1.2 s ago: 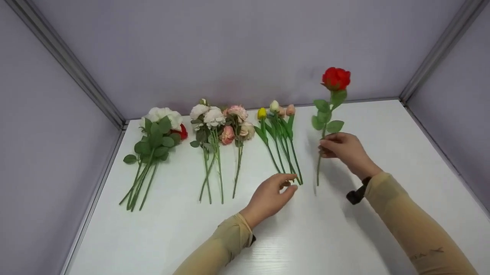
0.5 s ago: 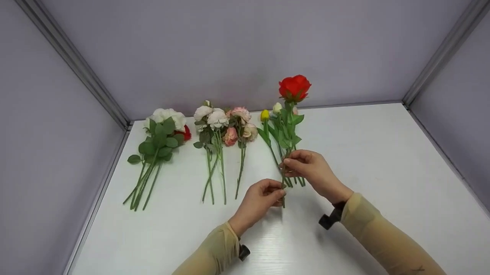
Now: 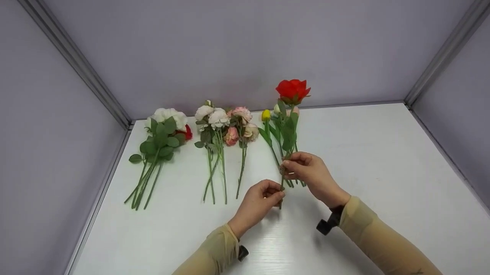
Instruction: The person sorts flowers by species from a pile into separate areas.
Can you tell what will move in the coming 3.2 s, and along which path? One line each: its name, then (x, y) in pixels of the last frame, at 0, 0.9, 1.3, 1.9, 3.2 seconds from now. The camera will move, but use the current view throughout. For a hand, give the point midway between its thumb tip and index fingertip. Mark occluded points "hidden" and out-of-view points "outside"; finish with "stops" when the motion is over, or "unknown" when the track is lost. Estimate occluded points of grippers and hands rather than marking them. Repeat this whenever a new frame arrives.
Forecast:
red rose with leafy stem: (288, 135) (283, 140) (253, 136) (138, 145) hidden
left hand: (284, 190) (282, 188) (246, 180) (140, 175) unknown
right hand: (284, 161) (279, 166) (260, 166) (228, 180) unknown

